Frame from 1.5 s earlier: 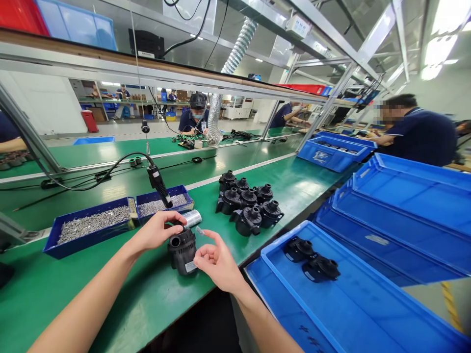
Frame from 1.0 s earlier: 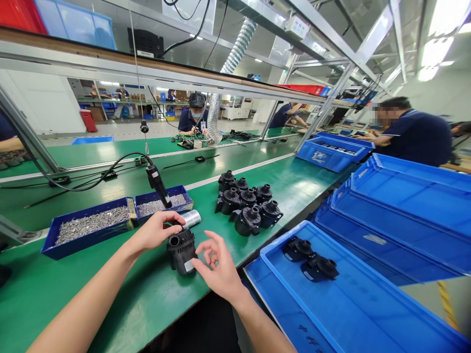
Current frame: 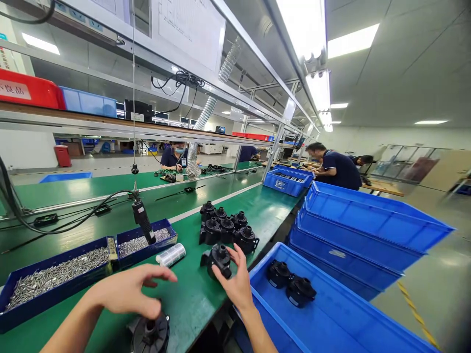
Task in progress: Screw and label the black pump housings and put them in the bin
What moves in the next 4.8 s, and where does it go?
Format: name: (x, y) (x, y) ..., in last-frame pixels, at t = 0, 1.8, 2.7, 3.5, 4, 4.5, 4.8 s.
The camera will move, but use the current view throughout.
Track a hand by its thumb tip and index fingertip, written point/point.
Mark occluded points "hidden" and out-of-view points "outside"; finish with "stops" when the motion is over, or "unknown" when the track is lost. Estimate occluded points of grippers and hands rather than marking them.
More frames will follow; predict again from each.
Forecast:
black pump housing: (149, 334) (148, 339) hidden (194, 301) (334, 308) (365, 348) (365, 348)
black pump housing: (219, 261) hidden (321, 296) (329, 318) stops
roll of white labels: (171, 256) (171, 256) (171, 256) (171, 256) (176, 261) (181, 265) (174, 267)
right hand: (217, 267)/(234, 245) (192, 294)/(193, 296) (307, 297)/(322, 293) (186, 346)/(187, 271) (323, 308)/(339, 296) (345, 313)/(355, 302) (230, 273)/(224, 262)

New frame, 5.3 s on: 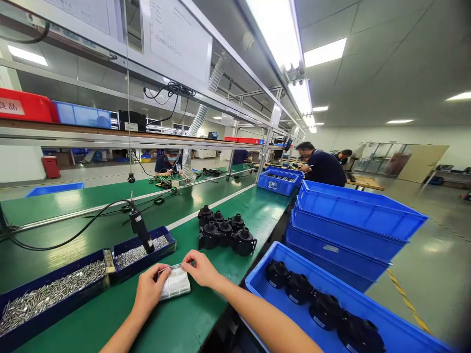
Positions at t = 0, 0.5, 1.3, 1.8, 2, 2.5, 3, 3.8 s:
black pump housing: (209, 236) (209, 236) (209, 236) (206, 237) (205, 238) (179, 287) stops
roll of white labels: (174, 281) (175, 283) (177, 280) (170, 264) (166, 264) stops
left hand: (171, 268)/(171, 272) (172, 269)/(171, 268) (175, 274)/(169, 253) (172, 272)/(172, 255) (186, 289)/(188, 266) (185, 294)/(180, 267) (181, 290)/(182, 273) (181, 289)/(182, 272)
right hand: (184, 265)/(184, 267) (182, 264)/(178, 254) (178, 265)/(178, 236) (206, 228)/(209, 209) (209, 231)/(214, 207) (206, 274)/(221, 233) (193, 299)/(209, 256) (193, 297)/(208, 258)

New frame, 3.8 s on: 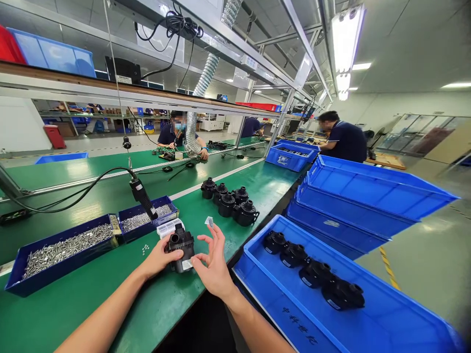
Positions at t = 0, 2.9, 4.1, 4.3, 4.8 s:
black pump housing: (181, 249) (387, 328) stops
black pump housing: (246, 213) (221, 250) (187, 260) stops
left hand: (183, 251)/(185, 237) (188, 266)/(185, 232) (185, 265)/(191, 244) stops
right hand: (194, 259)/(210, 227) (212, 264)/(226, 217) (198, 272)/(198, 241) stops

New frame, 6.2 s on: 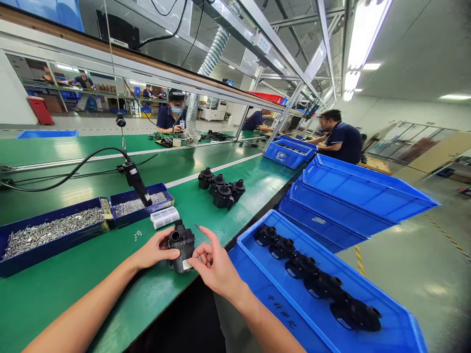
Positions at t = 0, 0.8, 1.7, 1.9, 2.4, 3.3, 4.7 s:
black pump housing: (181, 248) (198, 240) (260, 244) stops
black pump housing: (223, 196) (223, 196) (223, 196) (223, 196) (213, 201) (174, 236) (194, 235)
left hand: (179, 254)/(185, 236) (195, 256)/(190, 226) (186, 245)/(187, 225) (186, 245)/(187, 225) (182, 241)/(176, 217) (179, 232)/(178, 229) (194, 252)/(188, 230)
right hand: (191, 260)/(197, 229) (197, 232)/(209, 203) (263, 234)/(267, 230) (256, 226)/(263, 212) (204, 207)/(223, 183) (184, 246)/(187, 254) (188, 239)/(200, 224)

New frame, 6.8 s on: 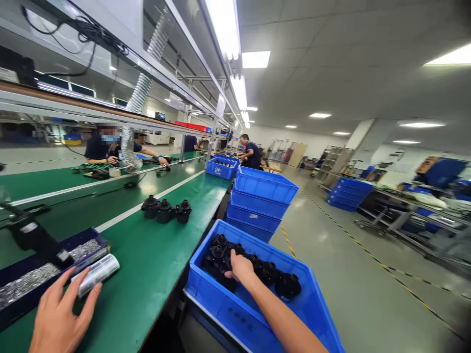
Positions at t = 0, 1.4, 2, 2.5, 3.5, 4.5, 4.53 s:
black pump housing: (151, 207) (151, 207) (151, 207) (151, 207) (149, 209) (115, 295) (113, 295)
roll of white labels: (96, 275) (103, 288) (104, 291) (104, 289) (101, 271) (80, 286) (80, 286)
right hand: (226, 268)/(228, 255) (116, 268)/(122, 274) (118, 271)/(111, 259) (119, 267)/(115, 253) (144, 199)/(149, 182) (134, 259)/(142, 228) (134, 261)/(142, 229)

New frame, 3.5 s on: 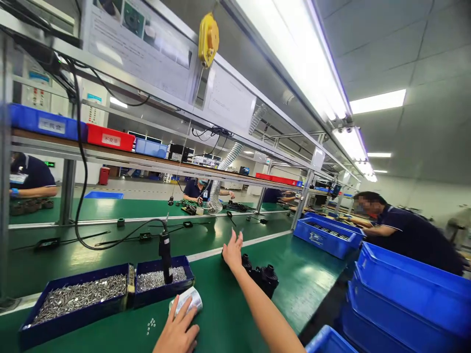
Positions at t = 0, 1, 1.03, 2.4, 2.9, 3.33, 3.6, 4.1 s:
black pump housing: (227, 257) (193, 340) (191, 338) (190, 328) (191, 330) (192, 334) (194, 338) (189, 314)
black pump housing: (246, 265) (246, 265) (246, 265) (246, 265) (246, 265) (246, 265) (246, 265) (236, 267)
roll of white labels: (187, 302) (174, 303) stops
left hand: (196, 332)/(194, 332) outside/(194, 311) (200, 343)/(191, 308) (197, 322)/(193, 312) (197, 323)/(194, 313) (197, 329)/(193, 311) (200, 343)/(194, 313) (189, 333)/(190, 295)
right hand: (225, 244)/(232, 228) (222, 309)/(230, 277) (222, 311)/(230, 277) (205, 350)/(217, 293) outside/(213, 300) outside/(210, 297) (203, 342)/(219, 285) (229, 265)/(239, 247)

